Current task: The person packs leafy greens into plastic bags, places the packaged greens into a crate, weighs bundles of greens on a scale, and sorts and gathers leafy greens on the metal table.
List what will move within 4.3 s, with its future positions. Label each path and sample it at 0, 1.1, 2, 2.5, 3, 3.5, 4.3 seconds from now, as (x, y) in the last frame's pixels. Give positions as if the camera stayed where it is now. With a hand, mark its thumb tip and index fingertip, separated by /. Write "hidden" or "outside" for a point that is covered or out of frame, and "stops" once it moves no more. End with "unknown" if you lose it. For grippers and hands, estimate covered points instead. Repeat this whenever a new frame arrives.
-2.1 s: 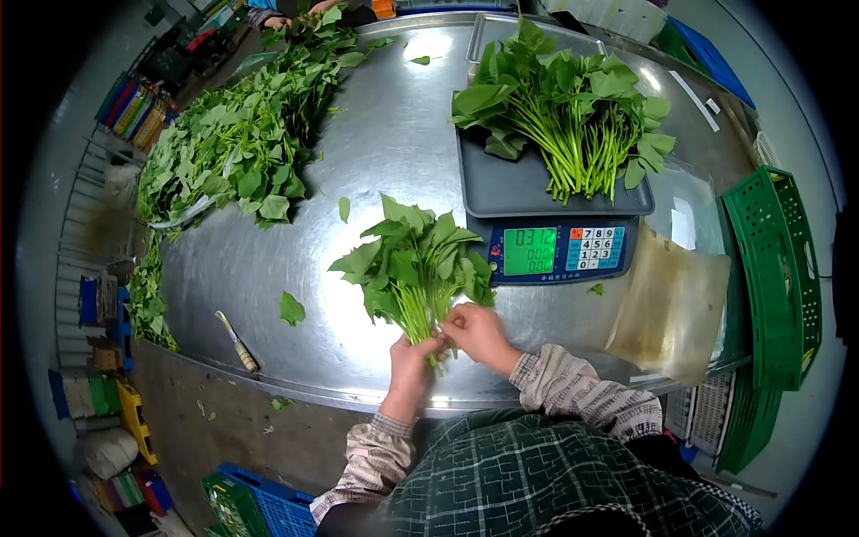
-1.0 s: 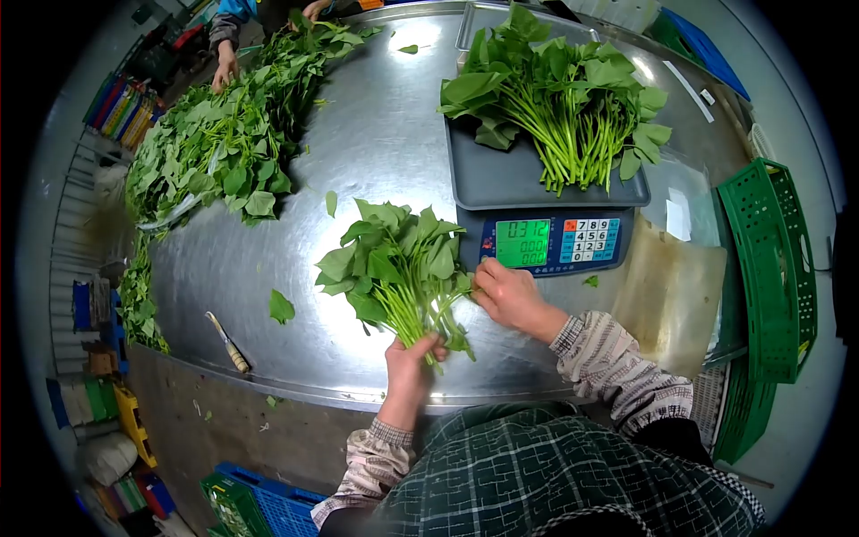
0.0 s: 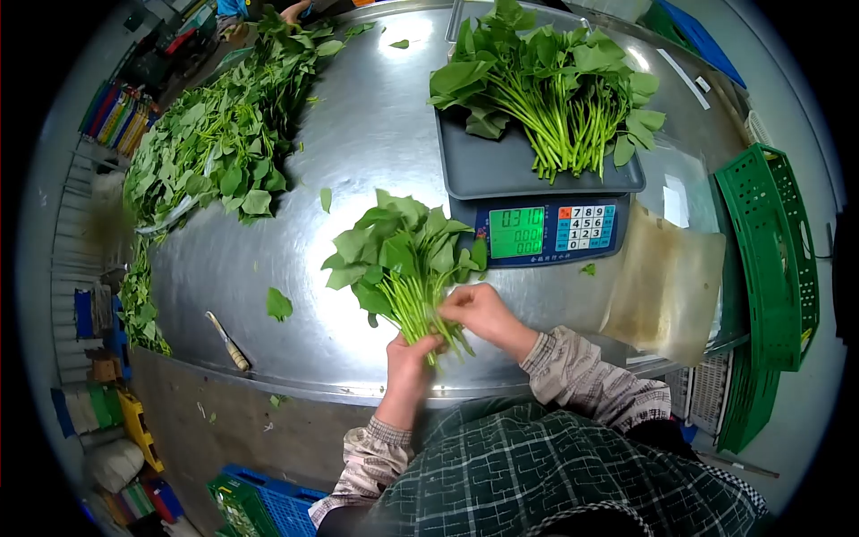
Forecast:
large bunch of leafy greens: (549, 91) (549, 91) (549, 91) (549, 91) (552, 98) (544, 85) (671, 288)
medium bunch of leafy greens: (405, 268) (362, 278) (337, 285) stops
few leafy sprigs: hidden (442, 279) (459, 253) (417, 204) hidden hidden hidden
left hand: (436, 336)/(434, 323) (407, 332)/(400, 323) (435, 326)/(430, 320) (505, 256)/(499, 253) (534, 125)/(519, 135) (555, 113)/(543, 115) (655, 263)/(661, 248)
right hand: (441, 309)/(442, 313) (570, 183)/(586, 181) (483, 339)/(488, 339) (609, 198)/(601, 207) (599, 129)/(611, 151) (571, 118)/(566, 123) (690, 271)/(681, 262)

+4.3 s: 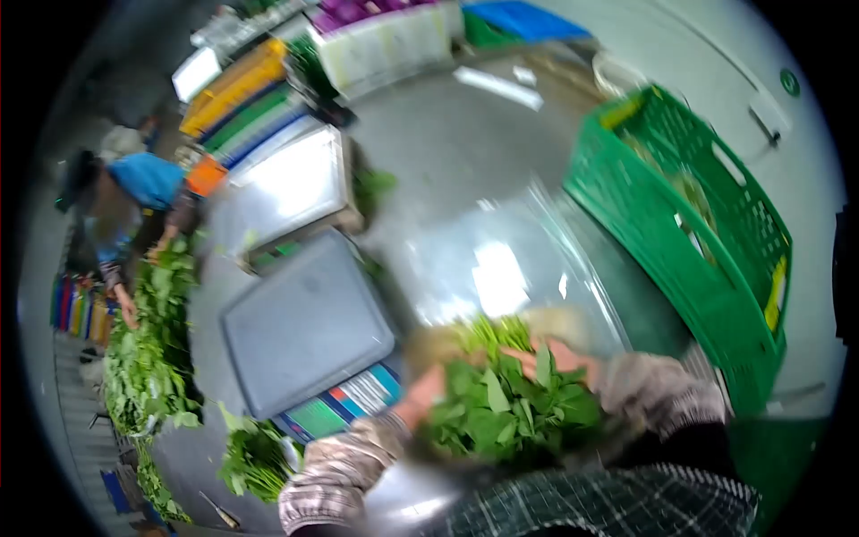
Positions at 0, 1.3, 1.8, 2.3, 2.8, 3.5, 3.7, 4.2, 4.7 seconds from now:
large bunch of leafy greens: (507, 396) (527, 387) (546, 394) (529, 383) (529, 380) (529, 380) (528, 383) (528, 391) (518, 393)
single green leaf: hidden hidden hidden hidden hidden (523, 350) (504, 341) (452, 233) (464, 163)
left hand: (469, 386)/(479, 360) (471, 390)/(463, 361) (531, 362)/(531, 343) (551, 393)/(559, 377) (546, 394)/(559, 377) (542, 396)/(559, 357) (545, 398)/(555, 380) (546, 405)/(556, 390) (408, 385)/(405, 390)
right hand: (525, 369)/(512, 362) (569, 335)/(579, 321) (565, 335)/(569, 332) (554, 342)/(558, 344) (551, 326)/(554, 331) (539, 327)/(545, 334) (524, 325)/(531, 330) (484, 232)/(490, 229) (603, 327)/(601, 337)

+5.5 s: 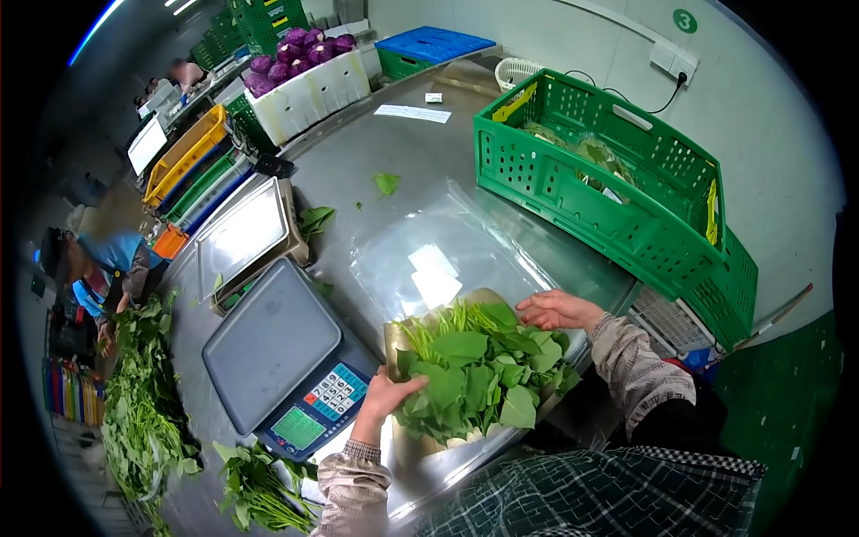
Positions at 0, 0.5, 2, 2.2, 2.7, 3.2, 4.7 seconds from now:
large bunch of leafy greens: (481, 371) (478, 377) (585, 398) (579, 403) (564, 407) (555, 408) (576, 424)
tan flexible plastic sheet: (470, 372) (475, 390) (576, 385) (569, 393) (554, 396) (544, 397) (564, 411)
clear plastic bag with label: (456, 275) (456, 275) (456, 275) (466, 302) (463, 302) (463, 301) (458, 314)
left hand: (425, 378)/(397, 367) (445, 391)/(410, 370) (493, 379)/(477, 342) (495, 377)/(491, 350) (491, 380)/(492, 365) (484, 348)/(479, 345) (494, 366)/(489, 362)
right hand: (532, 299)/(520, 310) (494, 330)/(486, 319) (595, 393)/(610, 355) (586, 405)/(602, 356) (572, 409)/(584, 358) (562, 414)/(570, 363) (576, 412)/(600, 371)

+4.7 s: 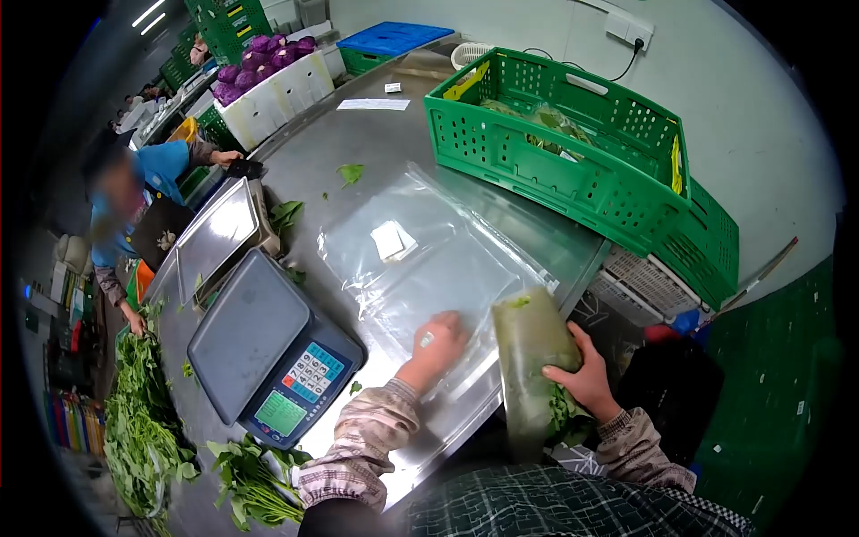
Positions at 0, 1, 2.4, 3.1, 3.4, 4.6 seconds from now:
large bunch of leafy greens: (550, 383) (526, 388) (448, 401) (417, 299) (433, 336) (425, 360)
tan flexible plastic sheet: (536, 369) (500, 366) (453, 363) (444, 270) (456, 311) (529, 36)
clear plastic bag with label: (427, 289) (430, 280) (404, 308) (391, 309) (417, 360) (417, 364)
left hand: (461, 331)/(457, 329) (481, 374)/(490, 355) (399, 433)/(409, 408) (173, 364)/(144, 256) (293, 376)/(282, 323) (380, 424)/(350, 407)
right hand: (548, 370)/(570, 326) (503, 368)/(521, 306) (476, 413)/(472, 394) (455, 197)/(478, 210) (469, 267)/(474, 237) unknown

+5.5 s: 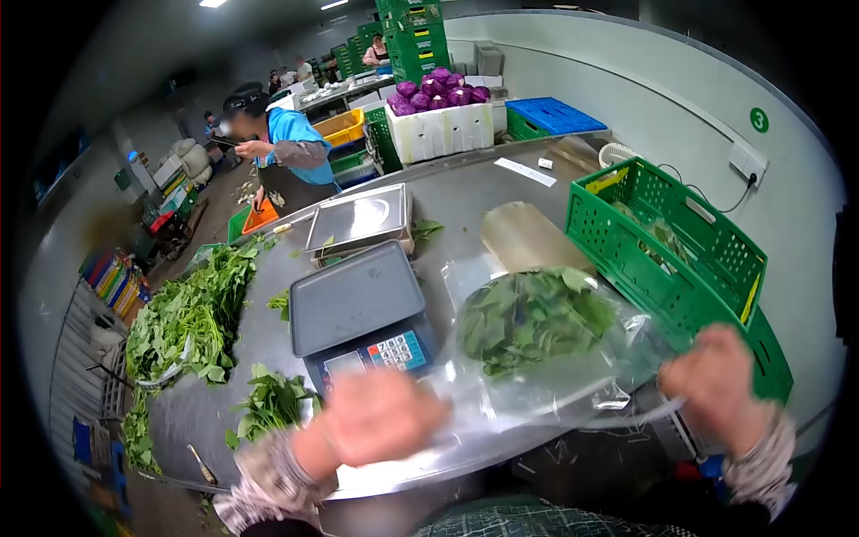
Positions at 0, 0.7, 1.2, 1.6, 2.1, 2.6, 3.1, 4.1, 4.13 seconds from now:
large bunch of leafy greens: (534, 322) (520, 408) (519, 408) (518, 398) (510, 388) (498, 392) (497, 392) (731, 225) (730, 236)
clear plastic bag with label: (544, 346) (530, 443) (525, 447) (521, 424) (511, 397) (498, 395) (496, 397) (732, 223) (730, 234)
left hand: (450, 409)/(439, 402) outside (445, 528)/(446, 514) (473, 475)/(475, 459) (430, 435)/(452, 449) (419, 414)/(428, 415) (426, 403)/(428, 409) (525, 352)/(525, 362) (528, 355)/(528, 365)
right hand: (674, 381)/(667, 375) outside/(498, 536) outside/(619, 526) (579, 440)/(575, 437) (559, 376)/(557, 370) (547, 356)/(545, 360) (545, 367)/(547, 366) (757, 227)/(754, 228) (754, 234)/(751, 237)

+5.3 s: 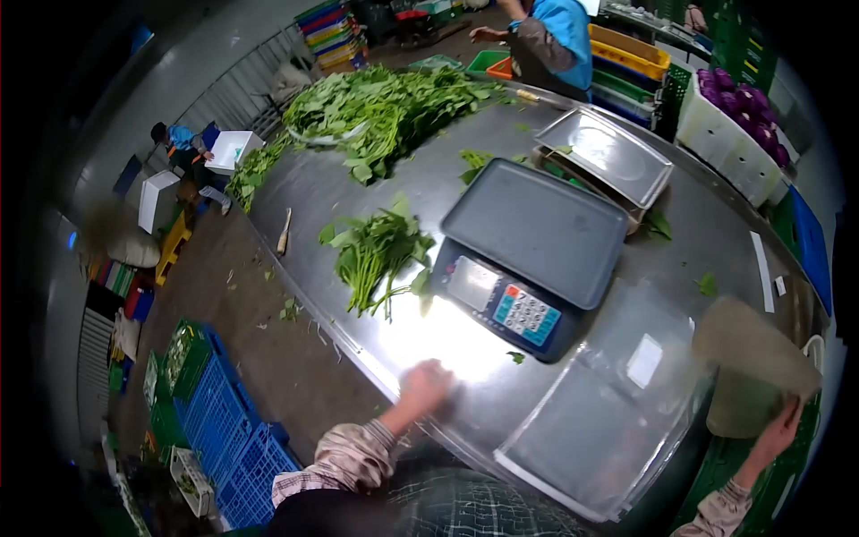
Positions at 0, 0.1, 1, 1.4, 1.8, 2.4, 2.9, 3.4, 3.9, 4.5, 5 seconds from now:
medium bunch of leafy greens: (378, 255) (378, 255) (376, 245) (376, 255) (403, 293) (432, 198) (397, 214) (548, 199) stops
tan flexible plastic sheet: (752, 365) (737, 353) (605, 341) stops
small bunch of leafy greens: (474, 165) (474, 165) (474, 165) (474, 165) (474, 165) (395, 203) (375, 214) hidden hidden hidden hidden
handful of leafy stems: hidden hidden hidden hidden hidden hidden hidden hidden (349, 143) (343, 157) (314, 186)
left hand: (452, 376)/(440, 367) (393, 334)/(376, 325) (361, 275)/(371, 277) (336, 305)/(344, 301) (437, 168)/(444, 152) (394, 225)/(399, 232) (384, 247)/(399, 249) (378, 264)/(375, 244) (325, 177)/(313, 165) (349, 162)/(349, 157) (315, 204)/(320, 183)
right hand: (784, 403)/(791, 393) (776, 417)/(784, 410) (374, 269)/(378, 275) (357, 290)/(373, 280) (382, 328)/(387, 327) (393, 218)/(397, 220) (367, 255)/(383, 240) (525, 231)/(537, 232) (395, 236)/(410, 231) (379, 194)/(396, 181) (381, 193)/(393, 180)

